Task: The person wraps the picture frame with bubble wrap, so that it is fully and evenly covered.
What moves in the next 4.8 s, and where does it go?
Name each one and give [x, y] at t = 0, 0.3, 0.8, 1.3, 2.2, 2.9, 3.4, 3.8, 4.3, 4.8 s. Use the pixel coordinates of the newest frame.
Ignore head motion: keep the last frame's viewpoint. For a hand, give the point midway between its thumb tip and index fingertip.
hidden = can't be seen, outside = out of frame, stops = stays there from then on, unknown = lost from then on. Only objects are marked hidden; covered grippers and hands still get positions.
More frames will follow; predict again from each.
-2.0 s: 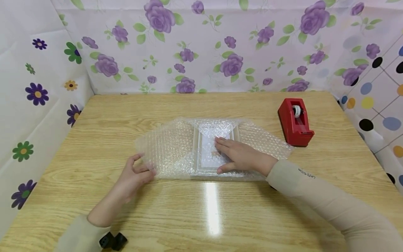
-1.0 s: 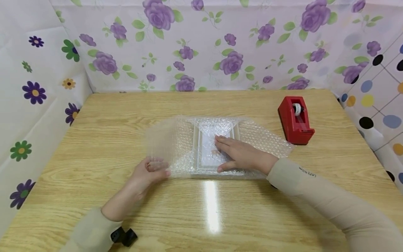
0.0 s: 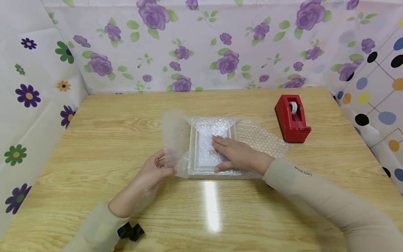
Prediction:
left hand: [173, 159] [178, 155] [186, 155] [184, 143] [187, 143] [190, 143] [194, 143] [196, 144] [200, 147] [204, 149]

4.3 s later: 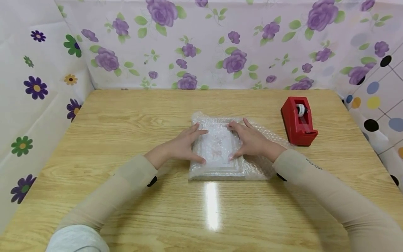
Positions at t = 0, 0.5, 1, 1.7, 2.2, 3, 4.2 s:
left hand: [204, 146] [207, 149] [207, 149] [207, 149] [208, 148] [205, 127] [214, 157]
right hand: [226, 140] [225, 139] [224, 145] [211, 164] [211, 164] [212, 163] [215, 161]

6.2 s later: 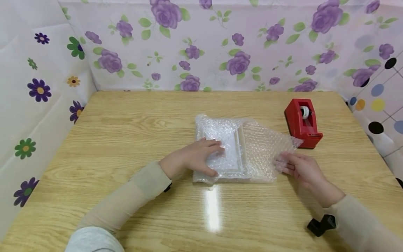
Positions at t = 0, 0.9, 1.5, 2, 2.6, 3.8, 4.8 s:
right hand: [278, 152] [263, 137] [242, 139] [234, 145] [232, 148] [227, 161] [234, 138]

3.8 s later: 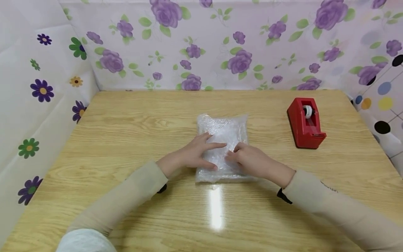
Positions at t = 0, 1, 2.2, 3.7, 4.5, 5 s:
clear bubble wrap sheet: [224, 149] [223, 150] [223, 149] [226, 144] [225, 143] [224, 140]
white picture frame: [224, 149] [224, 149] [224, 149] [226, 144] [225, 143] [224, 140]
right hand: [228, 161] [235, 138] [239, 153] [224, 145] [224, 144] [224, 141]

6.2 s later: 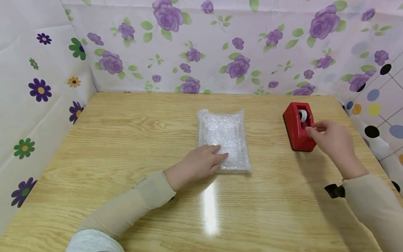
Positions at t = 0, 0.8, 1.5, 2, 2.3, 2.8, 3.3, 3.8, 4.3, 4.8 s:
strip of clear tape: hidden hidden [308, 126] [313, 138] [315, 146] [311, 141] stops

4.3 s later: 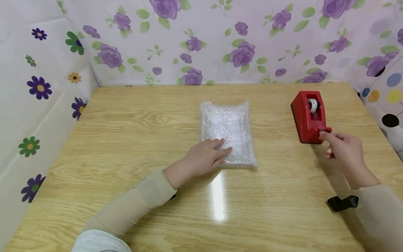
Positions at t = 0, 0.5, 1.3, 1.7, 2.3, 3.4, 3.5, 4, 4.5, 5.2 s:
strip of clear tape: [320, 132] [322, 132] [322, 133] [321, 132] [322, 132] [309, 152] [305, 149] [276, 138] [242, 133] [212, 128]
right hand: [314, 134] [315, 135] [316, 137] [316, 136] [316, 136] [299, 149] [296, 148] [268, 138] [237, 134] [209, 128]

